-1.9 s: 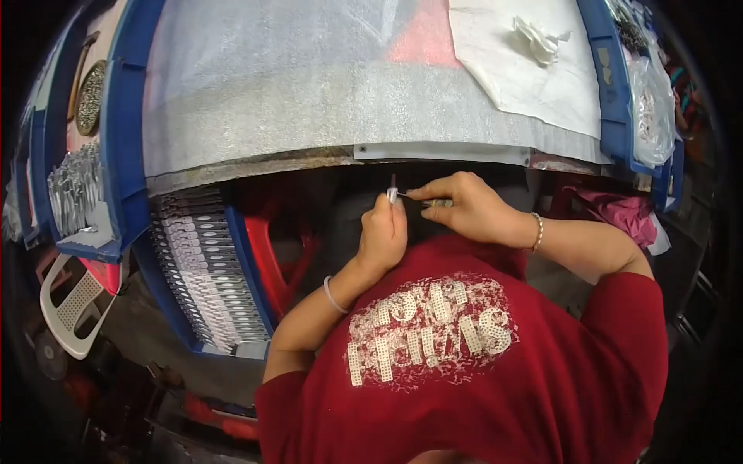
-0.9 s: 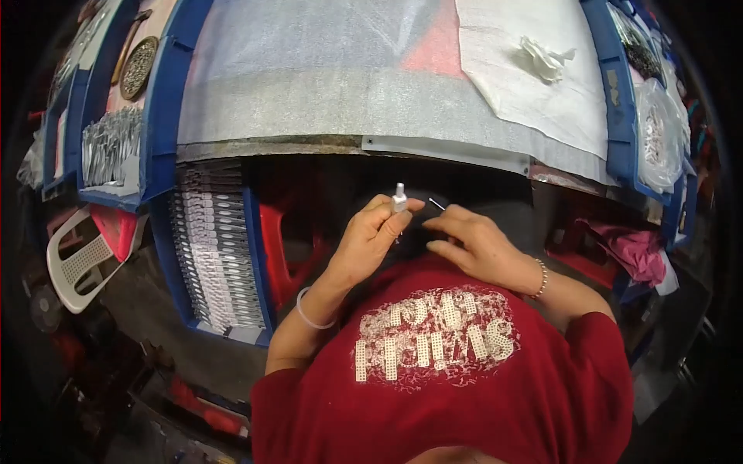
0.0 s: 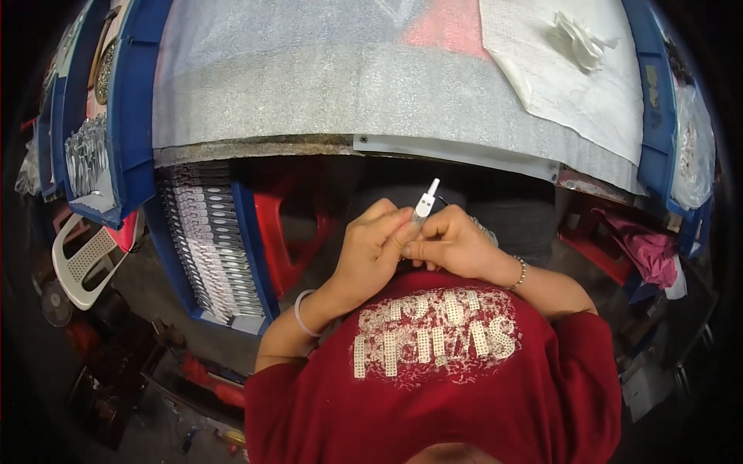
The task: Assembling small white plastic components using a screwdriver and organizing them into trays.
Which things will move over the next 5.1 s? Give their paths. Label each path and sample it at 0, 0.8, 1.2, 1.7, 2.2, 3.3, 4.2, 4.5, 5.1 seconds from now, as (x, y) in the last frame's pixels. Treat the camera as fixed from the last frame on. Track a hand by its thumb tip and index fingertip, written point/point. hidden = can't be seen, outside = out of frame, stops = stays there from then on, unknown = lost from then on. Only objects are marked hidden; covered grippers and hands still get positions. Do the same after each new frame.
silver drawing compass with white head: (417, 222) (414, 223) (408, 218) (405, 226) (403, 230) (391, 223) (368, 220) (377, 218) (379, 242)
crumpled white tissue: (583, 43) (583, 43) (583, 43) (583, 43) (583, 43) (583, 43) (583, 43) (563, 66) (404, 211)
left hand: (413, 224)/(416, 215) (411, 227)/(413, 220) (402, 226)/(406, 218) (395, 234)/(403, 224) (393, 240)/(400, 229) (380, 233)/(374, 236) (354, 227)/(380, 223) (387, 233)/(386, 215) (372, 247)/(368, 240)
right hand: (404, 248)/(417, 259) (402, 251)/(413, 262) (395, 248)/(405, 260) (392, 257)/(399, 265) (392, 265)/(402, 272) (380, 256)/(385, 264) (607, 88)/(611, 51) (587, 74)/(583, 59) (424, 221)/(413, 207)

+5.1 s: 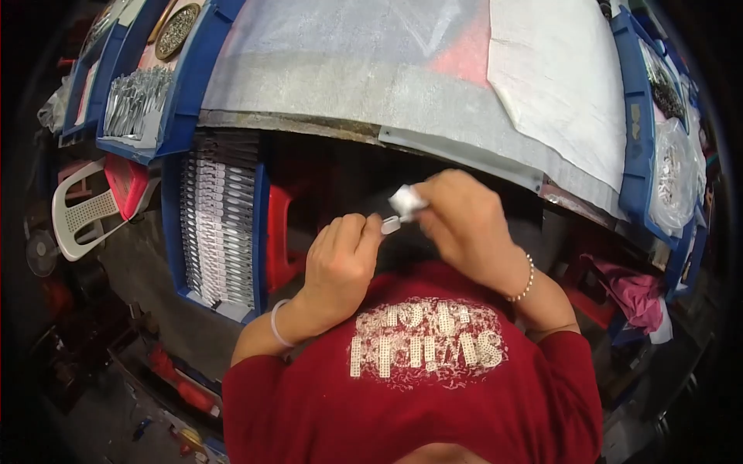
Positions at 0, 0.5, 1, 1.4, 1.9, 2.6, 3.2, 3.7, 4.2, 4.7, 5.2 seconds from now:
silver drawing compass with white head: (382, 230) (391, 247) (396, 239) (375, 255) (339, 245) (201, 248) (207, 259) hidden hidden hidden hidden
small screwdriver: (464, 234) (464, 234) (464, 234) (464, 234) (464, 234) (464, 234) (464, 234) (464, 234) (464, 234) (456, 211) (449, 221)
crumpled white tissue: (409, 202) (423, 200) (410, 201) (403, 208) (604, 84) stops
left hand: (376, 233)/(373, 225) (391, 238)/(409, 251) (384, 243)/(384, 233) (377, 262)/(401, 259) (339, 265)/(361, 233) (269, 270)/(249, 264) (273, 268)/(256, 262) (274, 265)/(260, 258) (248, 273)/(242, 268) (288, 150)/(286, 134) outside
right hand: (424, 212)/(417, 195) (441, 219)/(426, 197) (428, 211)/(416, 194) (424, 229)/(409, 217) (465, 162)/(436, 138) (209, 248)/(204, 241) (204, 262)/(204, 257) (205, 267)/(203, 261) (414, 201)/(402, 188) (449, 213)/(463, 219) (437, 223)/(445, 220)

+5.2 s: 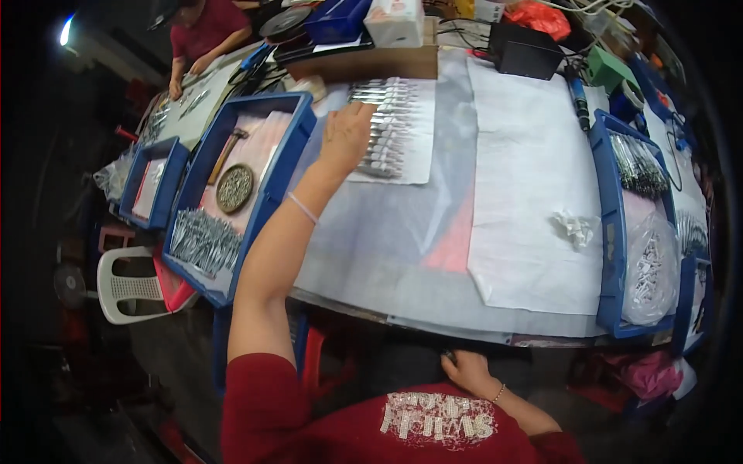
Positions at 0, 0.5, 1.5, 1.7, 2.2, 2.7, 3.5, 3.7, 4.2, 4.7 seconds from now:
silver drawing compass with white head: hidden (379, 98) (417, 365) (417, 363) (421, 362) (421, 359) (418, 354) (422, 352) (418, 356) (419, 358)
small screwdriver: (452, 358) (445, 359) (443, 371) (441, 369) (442, 365) (442, 365) (441, 359) (446, 361) (443, 364) (440, 362)
left hand: (365, 123)/(373, 115) (365, 108)/(369, 103) (422, 365)/(430, 372) (421, 365)/(428, 373) (425, 363)/(424, 367) (426, 362)/(420, 364) (423, 355)/(417, 359) (424, 354)/(419, 357) (423, 358)/(425, 368) (424, 358)/(426, 365)
right hand: (442, 360)/(450, 357) (436, 359)/(444, 358) (457, 386)/(449, 371) (455, 382)/(447, 366) (454, 374)/(447, 359) (450, 379)/(437, 360) (437, 363)/(431, 349) (440, 365)/(436, 354) (456, 379)/(442, 361) (454, 375)/(441, 360)

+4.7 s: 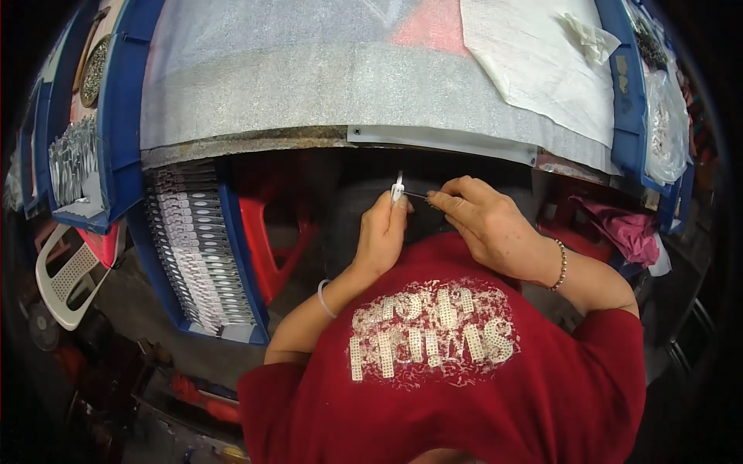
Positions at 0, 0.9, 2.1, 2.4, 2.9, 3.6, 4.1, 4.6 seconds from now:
right hand: (458, 218)/(437, 198) (447, 223)/(426, 196) (429, 205)/(420, 189) (454, 235)/(435, 211) (453, 228)/(431, 204) (443, 219)/(414, 194) (428, 211)/(411, 190) (446, 230)/(424, 206)

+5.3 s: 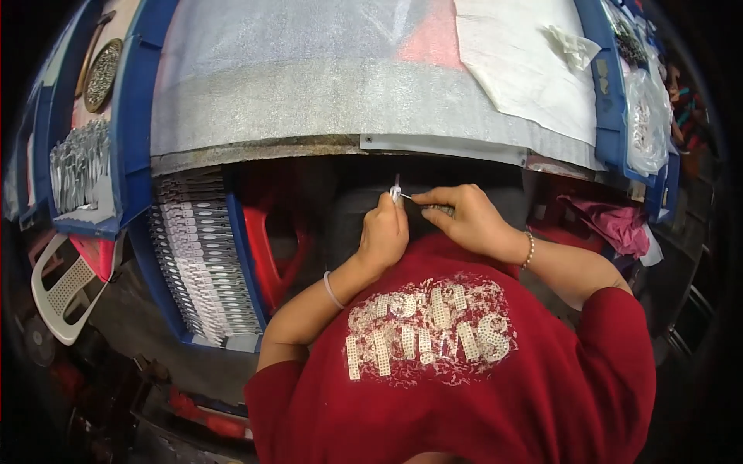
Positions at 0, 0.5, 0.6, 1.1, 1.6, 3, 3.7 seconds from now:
silver drawing compass with white head: (395, 201) (394, 205) (394, 205) (397, 206) (396, 208) (418, 221) (406, 221)
left hand: (401, 199)/(396, 204) (402, 205)/(407, 219) (403, 205)/(407, 219) (403, 205)/(404, 213) (401, 206)/(402, 212) (417, 227)/(415, 217) (404, 228)/(405, 221)
right hand: (430, 213)/(421, 197) (455, 237)/(439, 213) (454, 235)/(437, 210) (447, 226)/(430, 202) (446, 227)/(422, 202) (407, 249)/(419, 259) (398, 252)/(408, 261)

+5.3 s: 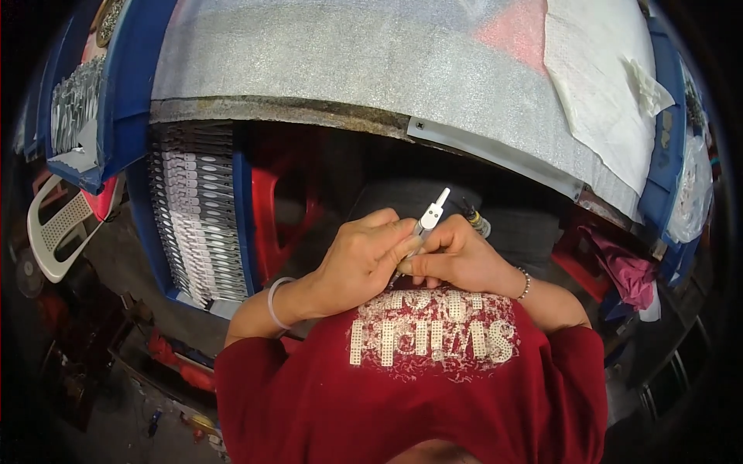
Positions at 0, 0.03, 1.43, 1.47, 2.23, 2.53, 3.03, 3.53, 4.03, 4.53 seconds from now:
silver drawing compass with white head: (420, 231) (420, 228) (394, 234) (393, 234) (381, 210) (379, 223) (377, 222) (383, 209) (415, 214) (427, 218)
small screwdriver: (475, 218) (475, 218) (475, 218) (475, 218) (475, 218) (475, 218) (475, 218) (472, 215) (501, 241) (482, 231)
left hand: (414, 239)/(416, 233) (414, 238)/(416, 232) (379, 250)/(383, 237) (379, 251)/(383, 238) (370, 225)/(376, 201) (362, 236)/(368, 218) (358, 231)/(400, 225) (375, 215)/(398, 205) (424, 209)/(433, 221) (437, 213)/(449, 226)
right hand: (403, 264)/(414, 276) (403, 263)/(413, 274) (378, 273)/(389, 281) (378, 273)/(390, 281) (368, 247)/(370, 258) (369, 263)/(373, 270) (380, 258)/(386, 270) (463, 226)/(476, 196) (504, 263)/(505, 226) (495, 256)/(489, 227)

